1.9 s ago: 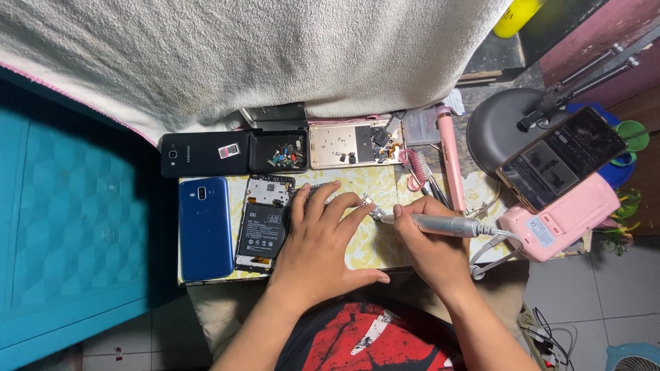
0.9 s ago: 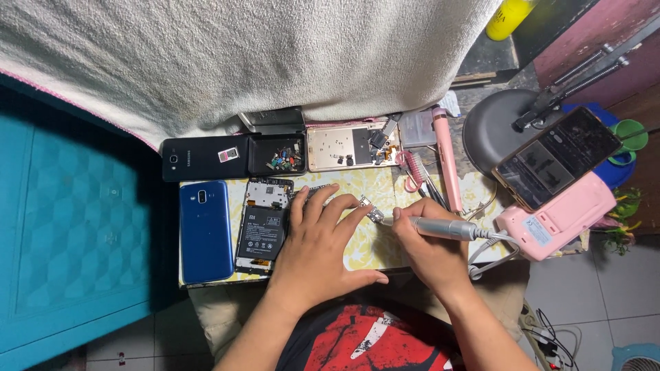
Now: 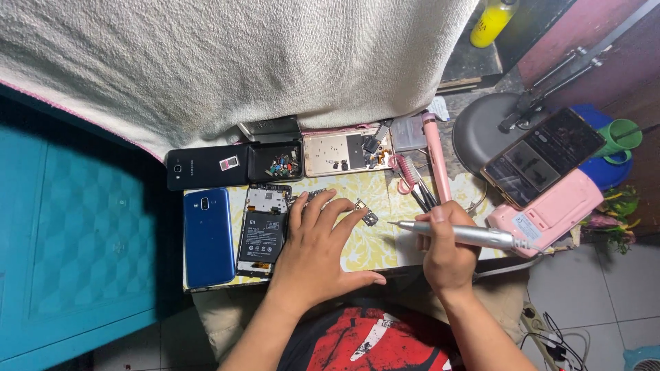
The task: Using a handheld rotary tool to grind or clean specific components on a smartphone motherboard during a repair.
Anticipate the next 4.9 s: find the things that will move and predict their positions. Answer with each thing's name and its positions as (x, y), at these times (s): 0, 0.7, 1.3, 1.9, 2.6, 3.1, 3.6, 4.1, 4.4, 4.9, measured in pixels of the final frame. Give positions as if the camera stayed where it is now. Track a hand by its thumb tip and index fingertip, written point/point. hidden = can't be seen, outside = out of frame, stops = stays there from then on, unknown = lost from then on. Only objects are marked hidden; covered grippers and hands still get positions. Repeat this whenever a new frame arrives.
silver rotary tool with coiled cord: (462, 233) (467, 248) (444, 243) (439, 241) (427, 252) (429, 248) (431, 247) (430, 246) (429, 247) (423, 246)
small narrow circuit board: (366, 213) (370, 213) (371, 210) (382, 214) stops
left hand: (387, 285)/(365, 212) (369, 209)/(363, 205) (361, 216)/(355, 202) (380, 223)/(361, 206) (393, 281)/(384, 223) (368, 271)/(381, 222) stops
right hand: (435, 211)/(420, 227) (440, 213)/(431, 214) (419, 212)/(419, 204) (412, 215)/(411, 209) (403, 233)/(406, 227) (404, 229)/(407, 225) stops

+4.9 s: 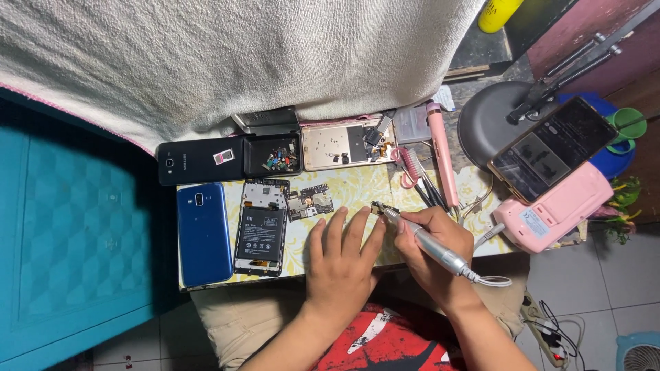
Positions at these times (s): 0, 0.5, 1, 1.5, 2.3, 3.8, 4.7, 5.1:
silver rotary tool with coiled cord: (426, 243) (428, 245) (426, 248) (423, 247) (420, 253) (419, 255) stops
right hand: (402, 224)/(405, 219) (402, 225)/(404, 220) (398, 227)/(403, 220) (398, 229)/(402, 220) (395, 230)/(402, 220) stops

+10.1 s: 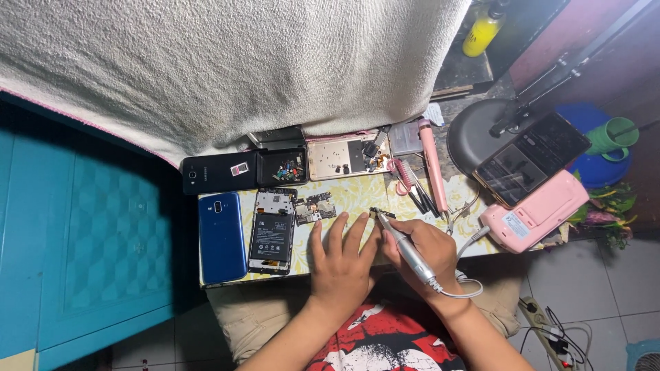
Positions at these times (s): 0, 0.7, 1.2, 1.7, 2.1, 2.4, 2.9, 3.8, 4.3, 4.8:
silver rotary tool with coiled cord: (411, 256) (414, 258) (427, 258) stops
right hand: (388, 233)/(395, 225) (392, 236)/(400, 228) (404, 239)/(409, 231) stops

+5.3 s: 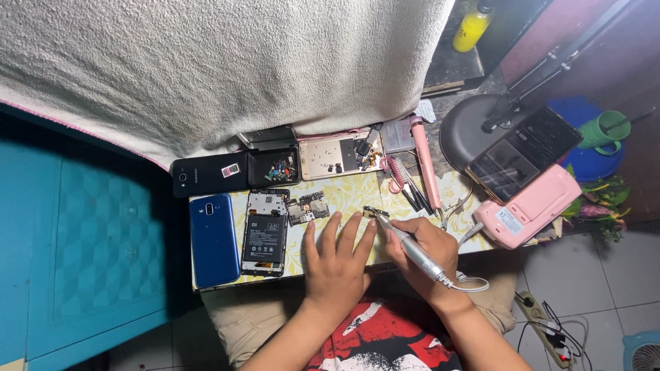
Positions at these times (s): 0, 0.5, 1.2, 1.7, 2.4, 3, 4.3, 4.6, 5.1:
silver rotary tool with coiled cord: (416, 253) (403, 279) (348, 270) (437, 235) (443, 243) (362, 266) (372, 257) (361, 265) (362, 255)
small pink cleaning brush: (395, 174) (395, 174) (395, 174) (395, 174) (395, 174) (394, 184) (397, 213) (382, 228) (375, 223)
left hand: (357, 267)/(374, 224) (375, 277)/(376, 288) (343, 251)/(356, 252) (480, 255)/(449, 243) (458, 255)/(448, 256) (383, 271)/(373, 271) (369, 243)/(387, 264) (356, 237)/(373, 267) (373, 251)/(372, 258)
right hand: (391, 233)/(396, 226) (380, 260)/(396, 254) outside/(370, 319) (499, 251)/(513, 228) (498, 244)/(516, 231) (393, 188)/(404, 187) (401, 226)/(400, 222) (391, 235)/(393, 229) (388, 233)/(387, 224)

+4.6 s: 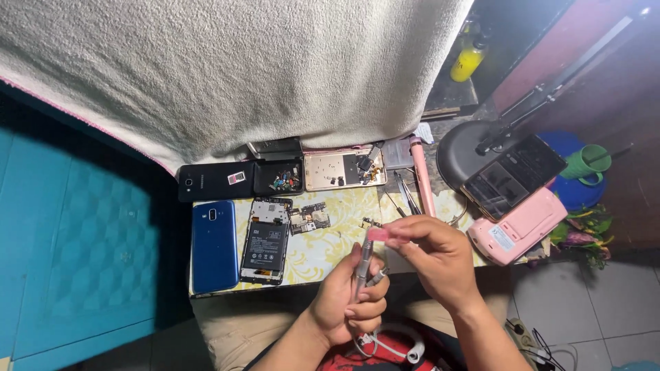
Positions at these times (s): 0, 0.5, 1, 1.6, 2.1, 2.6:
silver rotary tool with coiled cord: (362, 271) (362, 263) (359, 264) (324, 216) (431, 227) (464, 133)
small pink cleaning brush: (384, 236) (378, 229) (391, 202) (385, 210) (385, 210) hidden
left hand: (357, 244)/(373, 273) (373, 259)/(372, 267) (374, 261)/(379, 253) (335, 203)/(351, 215) (430, 223)/(457, 216) (451, 211)/(457, 192)
right hand: (392, 243)/(394, 236) (390, 238)/(389, 230) (393, 210)/(400, 205) (380, 365)/(363, 294) (439, 295)/(448, 201) (468, 151)/(475, 141)

